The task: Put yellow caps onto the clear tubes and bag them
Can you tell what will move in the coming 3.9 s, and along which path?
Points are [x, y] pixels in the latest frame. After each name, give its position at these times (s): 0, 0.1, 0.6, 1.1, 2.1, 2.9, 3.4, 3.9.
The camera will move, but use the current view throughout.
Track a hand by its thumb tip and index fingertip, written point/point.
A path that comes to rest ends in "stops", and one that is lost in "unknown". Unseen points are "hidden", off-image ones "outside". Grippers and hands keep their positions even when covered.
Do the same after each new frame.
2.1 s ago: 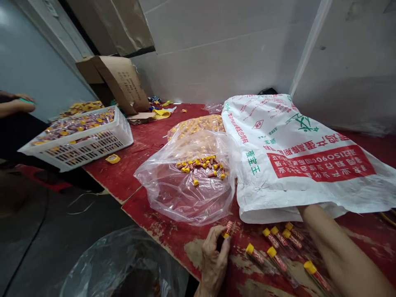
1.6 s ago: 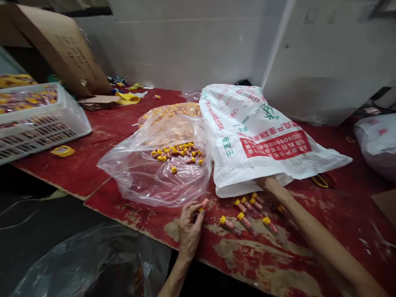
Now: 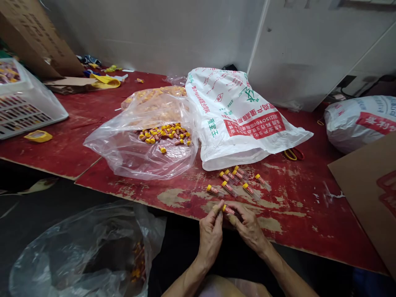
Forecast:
yellow cap with red insert: [228, 210] [231, 210] [252, 213] [245, 215] [228, 221] [225, 216] [220, 220] [221, 219]
clear plastic tube: [235, 214] [237, 214] [260, 214] [251, 220] [230, 234] [228, 233] [225, 235] [225, 234]
clear tube with yellow cap: [249, 190] [249, 190] [249, 190] [249, 190] [254, 193] [248, 208] [229, 226] [230, 228]
left hand: [224, 212]/[225, 201] [226, 214]/[228, 202] [222, 207]/[222, 201] [223, 208]/[226, 203] [229, 209]/[228, 207] [236, 209]/[235, 204] [230, 212]/[228, 207] [231, 210]/[231, 207]
right hand: [229, 215]/[225, 207] [230, 214]/[226, 208] [251, 211]/[251, 216] [257, 216]/[257, 216] [254, 196]/[252, 194] [248, 204]/[249, 210] [261, 179]/[263, 176] [261, 203]/[266, 210]

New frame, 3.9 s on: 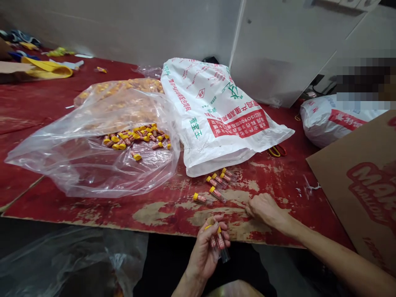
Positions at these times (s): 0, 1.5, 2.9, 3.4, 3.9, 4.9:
clear tube with yellow cap: [201, 199] [201, 199] [201, 199] [201, 199] [208, 206] [225, 215]
left hand: [221, 223]/[221, 218] [213, 226]/[216, 220] outside unknown
right hand: [251, 206]/[256, 212] [248, 204]/[253, 209] outside outside [213, 210]/[208, 206] [230, 219]/[225, 220]

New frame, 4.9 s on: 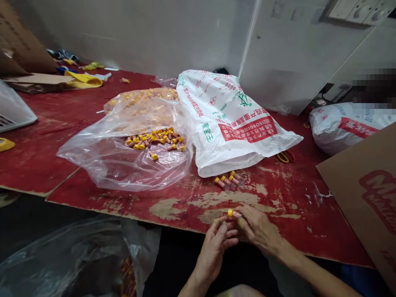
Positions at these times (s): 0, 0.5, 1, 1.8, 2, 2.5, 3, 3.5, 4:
clear tube with yellow cap: [235, 214] [211, 227] [208, 231] [206, 230] [202, 233] [206, 234] [208, 232] [205, 234] [206, 235]
clear tube with yellow cap: [220, 182] [219, 183] [242, 211] [214, 224] [210, 233] [214, 236] [216, 232] hidden hidden
clear tube with yellow cap: [227, 181] [227, 181] [227, 181] [227, 181] [224, 180] [233, 196] [243, 214] [216, 233] [217, 238]
left hand: [228, 222]/[229, 220] [214, 224]/[209, 219] [207, 219]/[212, 213] [212, 220]/[212, 212] [208, 222]/[208, 215] [216, 227]/[214, 218] [220, 223]/[217, 216] [213, 226]/[212, 221] [213, 225]/[216, 222]
right hand: [240, 218]/[235, 219] [221, 184]/[221, 183] [239, 208]/[241, 210] [222, 214]/[217, 215] [224, 183]/[224, 180] [248, 210]/[252, 217] [242, 209]/[242, 214] [235, 189]/[233, 185] [249, 202]/[255, 209]

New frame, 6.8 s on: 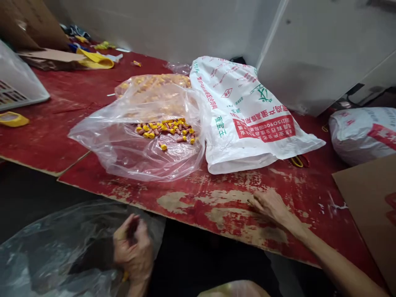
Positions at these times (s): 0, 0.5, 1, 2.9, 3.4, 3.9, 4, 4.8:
yellow cap with red insert: hidden hidden hidden hidden hidden [190, 162] [211, 179] [231, 197]
clear plastic tube: hidden hidden hidden hidden hidden [250, 180] [246, 186] [238, 201]
left hand: [143, 222]/[132, 213] [223, 242]/[222, 228] [216, 234]/[217, 226] [180, 179]/[183, 178] [165, 144]/[163, 144] [196, 163]/[192, 159] [217, 182]/[215, 177] [230, 204]/[234, 192]
right hand: [252, 200]/[257, 207] [239, 207]/[220, 230] [241, 206]/[220, 229] unknown

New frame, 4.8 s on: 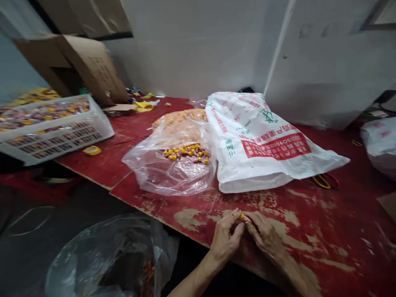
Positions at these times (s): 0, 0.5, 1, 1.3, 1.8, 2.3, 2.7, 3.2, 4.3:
yellow cap with red insert: [244, 217] [256, 198] stops
clear plastic tube: [250, 221] [262, 202] stops
yellow cap with red insert: hidden hidden [193, 179] [211, 201] [232, 211] [241, 221] [248, 205] stops
clear plastic tube: hidden hidden hidden hidden [251, 214] [248, 226] [255, 209] stops
yellow cap with red insert: hidden hidden hidden hidden hidden hidden hidden [199, 162] [239, 220]
left hand: [238, 222]/[242, 210] [196, 163]/[201, 160] [193, 177]/[193, 173] [212, 201]/[207, 196] [232, 214]/[226, 207] [241, 224]/[245, 218] [200, 167]/[203, 166] [201, 161]/[200, 158] [237, 224]/[234, 220]
right hand: [249, 221]/[243, 214] [265, 184]/[264, 181] [262, 170]/[262, 168] [261, 175]/[263, 168] [256, 215]/[250, 206] [243, 223]/[237, 217] [256, 203]/[253, 196] [264, 173]/[263, 173] [268, 218]/[263, 208]

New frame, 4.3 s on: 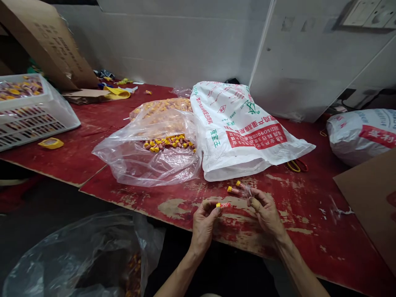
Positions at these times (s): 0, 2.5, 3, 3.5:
yellow cap with red insert: [223, 205] [228, 199] stops
clear plastic tube: [249, 196] [237, 204] stops
yellow cap with red insert: hidden [203, 199] [219, 202] [220, 205]
clear plastic tube: hidden hidden [236, 201] [252, 195]
left hand: [220, 208]/[218, 205] [200, 201]/[199, 200] [218, 204]/[216, 200] [218, 207]/[216, 202]
right hand: [248, 199]/[244, 192] [234, 163]/[233, 163] [236, 205]/[229, 199] [248, 198]/[249, 182]

